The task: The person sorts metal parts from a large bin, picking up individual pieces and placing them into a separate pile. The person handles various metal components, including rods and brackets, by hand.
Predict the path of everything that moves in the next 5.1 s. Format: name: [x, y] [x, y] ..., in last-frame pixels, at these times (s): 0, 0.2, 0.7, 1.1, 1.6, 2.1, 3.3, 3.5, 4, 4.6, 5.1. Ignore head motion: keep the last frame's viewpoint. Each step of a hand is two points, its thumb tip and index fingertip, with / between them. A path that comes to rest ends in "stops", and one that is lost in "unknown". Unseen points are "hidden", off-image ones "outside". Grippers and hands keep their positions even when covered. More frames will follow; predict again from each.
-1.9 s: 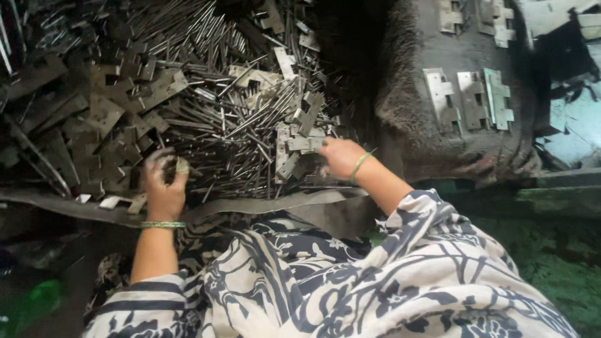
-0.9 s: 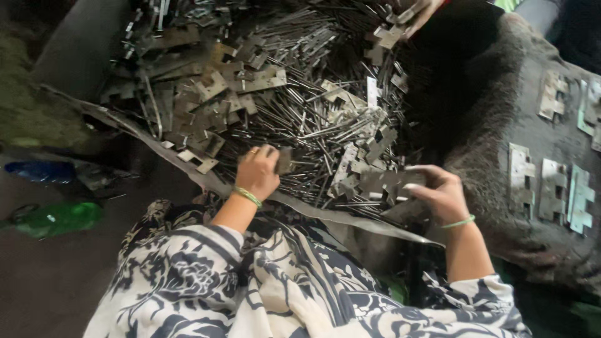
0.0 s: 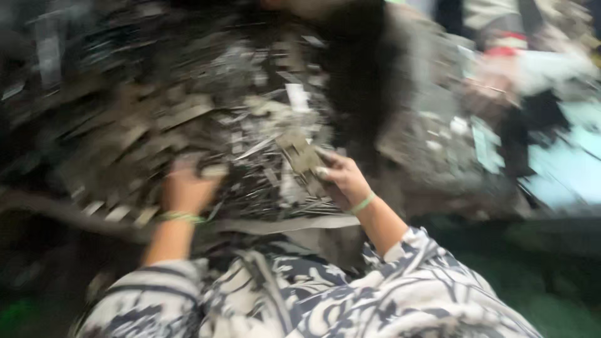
notched steel hinge leaf: [295, 163] [382, 117] [448, 124] [446, 131] stops
notched steel hinge leaf: [307, 158] [393, 115] [459, 126] [455, 128] [455, 128] [455, 128] [455, 128] [455, 128] [455, 128] hidden hidden
notched steel hinge leaf: hidden hidden [139, 168] [151, 178] [248, 202] [248, 192] [276, 180] [333, 149] [481, 113] [453, 120] [453, 120]
notched steel hinge leaf: hidden hidden hidden [307, 171] [289, 176] [295, 171] [286, 170] [342, 145] [485, 113] [460, 120] [460, 120]
notched steel hinge leaf: [117, 213] [117, 213] [117, 213] [117, 213] [117, 213] [117, 213] [117, 213] [117, 213] [160, 191] [150, 172] [208, 201]
notched steel hinge leaf: hidden hidden hidden hidden hidden hidden hidden hidden hidden [318, 174] [329, 164]
left hand: [217, 178]/[198, 165] [167, 180]/[132, 159] [145, 175]/[141, 178] [130, 161]/[146, 155] [244, 210]/[242, 209] [241, 203]/[241, 194] [222, 189]/[206, 181] [163, 207]/[160, 208] [168, 200]/[169, 192] [166, 170]/[174, 153] [202, 206]/[203, 203]
right hand: [318, 170]/[312, 148] [389, 141]/[392, 121] [437, 141]/[444, 122] [328, 190]/[313, 171] [303, 181]/[301, 170] [315, 184]/[301, 163] [304, 177]/[289, 157] [360, 156]/[349, 139] [474, 127]/[482, 107] [331, 190]/[332, 176] [337, 166]/[341, 156]

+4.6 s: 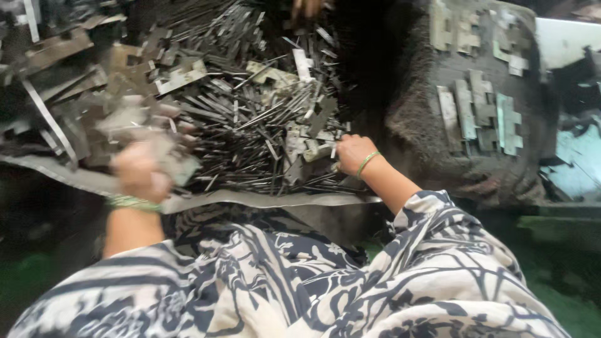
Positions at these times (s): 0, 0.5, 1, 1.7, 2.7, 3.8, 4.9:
notched steel hinge leaf: [150, 141] [213, 173] [193, 165] [298, 154] [452, 122] stops
notched steel hinge leaf: [329, 150] [343, 139] [322, 131] [311, 148] [458, 120] stops
notched steel hinge leaf: hidden hidden hidden hidden [166, 163] [199, 192] [462, 104]
notched steel hinge leaf: hidden hidden hidden hidden hidden [284, 155] [471, 101]
left hand: [169, 139]/[176, 121] [207, 177]/[207, 174] [222, 160]/[215, 142] [188, 160]/[164, 146] [183, 149]/[186, 142] [224, 166]/[230, 154] [195, 172]/[188, 169]
right hand: [341, 167]/[342, 153] [349, 142]/[354, 132] [321, 123]/[319, 103] [324, 160]/[313, 132] [381, 110]/[378, 89] [305, 150]/[294, 132] [428, 129]/[440, 101]

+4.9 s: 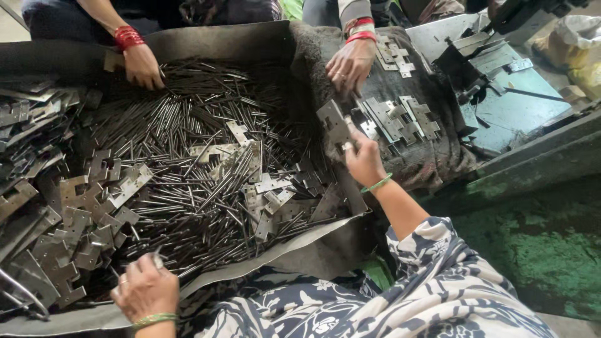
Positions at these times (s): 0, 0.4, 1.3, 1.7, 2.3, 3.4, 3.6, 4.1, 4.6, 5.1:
notched steel hinge leaf: [331, 128] [322, 112] [341, 126] [341, 126] hidden hidden hidden hidden hidden hidden
notched steel hinge leaf: [340, 122] [326, 111] [349, 121] [349, 121] hidden hidden hidden hidden hidden hidden
notched steel hinge leaf: [150, 263] [167, 268] [175, 265] [168, 259] [127, 286] [277, 179] [360, 113] [332, 133] stops
notched steel hinge leaf: [327, 203] [327, 203] [301, 206] [266, 213] [214, 221] [287, 171] [364, 113] [340, 130] stops
notched steel hinge leaf: hidden hidden hidden hidden hidden hidden [94, 271] [159, 254] [159, 245] [113, 270]
left hand: [156, 263]/[149, 263] [147, 268]/[154, 263] [174, 272]/[177, 264] [185, 259]/[184, 246] [172, 253]/[179, 243] [110, 265]/[94, 253] [105, 275]/[95, 265] [145, 272]/[125, 263] [184, 251]/[125, 249] [142, 272]/[129, 256]
right hand: [347, 144]/[345, 118] [341, 136]/[332, 112] [329, 206]/[322, 201] [295, 201]/[283, 192] [255, 209]/[241, 199] [312, 180]/[304, 158] [361, 134]/[362, 107] [302, 170]/[291, 151] [274, 203]/[246, 189] [265, 218]/[241, 206]

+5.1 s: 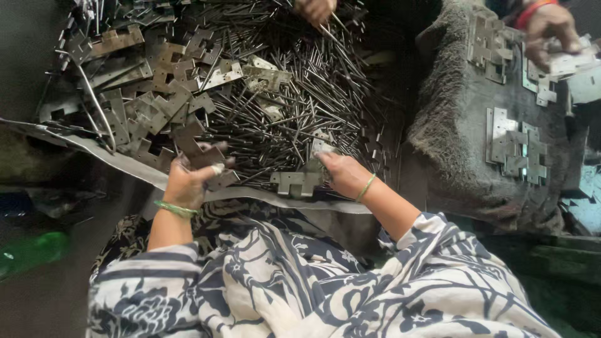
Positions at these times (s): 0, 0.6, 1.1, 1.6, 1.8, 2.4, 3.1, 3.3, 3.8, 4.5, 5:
notched steel hinge leaf: [202, 155] [242, 167] [220, 166] [242, 167] [260, 178] [304, 197] [302, 197] [304, 196] [305, 199] [310, 200] [313, 201]
notched steel hinge leaf: [321, 150] [369, 139] [387, 150] [307, 143] [268, 175] [315, 191] [311, 190] [314, 190] [314, 193] [321, 193] [324, 194]
notched steel hinge leaf: hidden hidden hidden hidden hidden [153, 156] [181, 154] [201, 157] [204, 158] [233, 165] [218, 167]
left hand: [221, 169]/[214, 150] [245, 177]/[248, 161] [216, 181]/[218, 164] [267, 189]/[256, 144] [274, 169]/[286, 170] [207, 174]/[184, 159] [191, 163]/[179, 150] [202, 162]/[195, 158] [204, 177]/[192, 158] [222, 170]/[226, 164] [210, 169]/[213, 165]
right hand: [333, 176]/[317, 155] [386, 134]/[383, 122] [387, 129]/[380, 128] [316, 155]/[312, 123] [283, 193]/[269, 169] [324, 199]/[311, 171] [319, 208]/[306, 178] [319, 208]/[306, 176] [321, 209]/[307, 176] [326, 206]/[313, 176] [329, 206]/[315, 177]

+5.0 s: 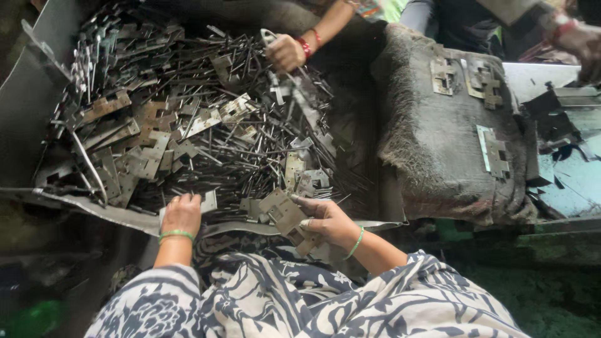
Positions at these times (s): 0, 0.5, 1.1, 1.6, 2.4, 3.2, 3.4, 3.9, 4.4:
notched steel hinge leaf: [286, 222] [354, 154] [429, 143] [429, 143] [429, 143] hidden hidden hidden hidden
notched steel hinge leaf: [296, 214] [368, 151] [438, 142] [438, 142] [438, 142] hidden hidden hidden hidden
notched steel hinge leaf: [202, 203] [200, 202] [179, 202] [189, 207] [188, 213] [245, 194] [285, 193] [347, 156] [445, 107]
notched steel hinge leaf: hidden hidden hidden [295, 176] [288, 169] [257, 183] [293, 183] [358, 150] [449, 107]
notched steel hinge leaf: hidden hidden hidden hidden hidden hidden hidden [136, 159] [177, 182]
left hand: [194, 205]/[196, 201] [195, 196]/[195, 195] [194, 193]/[188, 183] [198, 200]/[193, 189] [199, 199]/[195, 187] [239, 191]/[237, 180] [173, 182]/[151, 162] [149, 185]/[145, 169] [174, 189]/[169, 180]
right hand: [306, 226]/[291, 199] [368, 165]/[365, 149] [337, 164]/[335, 149] [280, 193]/[296, 168] [292, 175]/[290, 158] [276, 201]/[261, 178] [310, 191]/[295, 173] [370, 166]/[362, 146] [437, 136]/[450, 109]

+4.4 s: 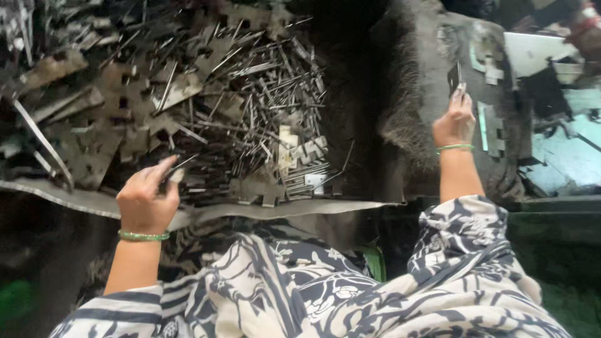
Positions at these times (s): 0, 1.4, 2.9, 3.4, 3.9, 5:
notched steel hinge leaf: [455, 83] [430, 104] hidden hidden hidden hidden
notched steel hinge leaf: [459, 83] [439, 103] hidden hidden hidden hidden
notched steel hinge leaf: [177, 167] [200, 162] [463, 105] [432, 120] stops
notched steel hinge leaf: [258, 188] [288, 181] [467, 105] [441, 119] stops
notched steel hinge leaf: hidden hidden [154, 155] [151, 184] [194, 191] [168, 203]
notched steel hinge leaf: hidden hidden hidden hidden [313, 158] [281, 168]
left hand: [175, 176]/[170, 167] [210, 169]/[208, 161] [176, 163]/[161, 158] [166, 169]/[166, 161] [189, 192]/[191, 189] [170, 190]/[169, 177]
right hand: [445, 114]/[459, 85] [306, 177]/[297, 167] [453, 130]/[466, 108] [314, 161]/[308, 142] [309, 167]/[311, 140] [300, 166]/[288, 153]

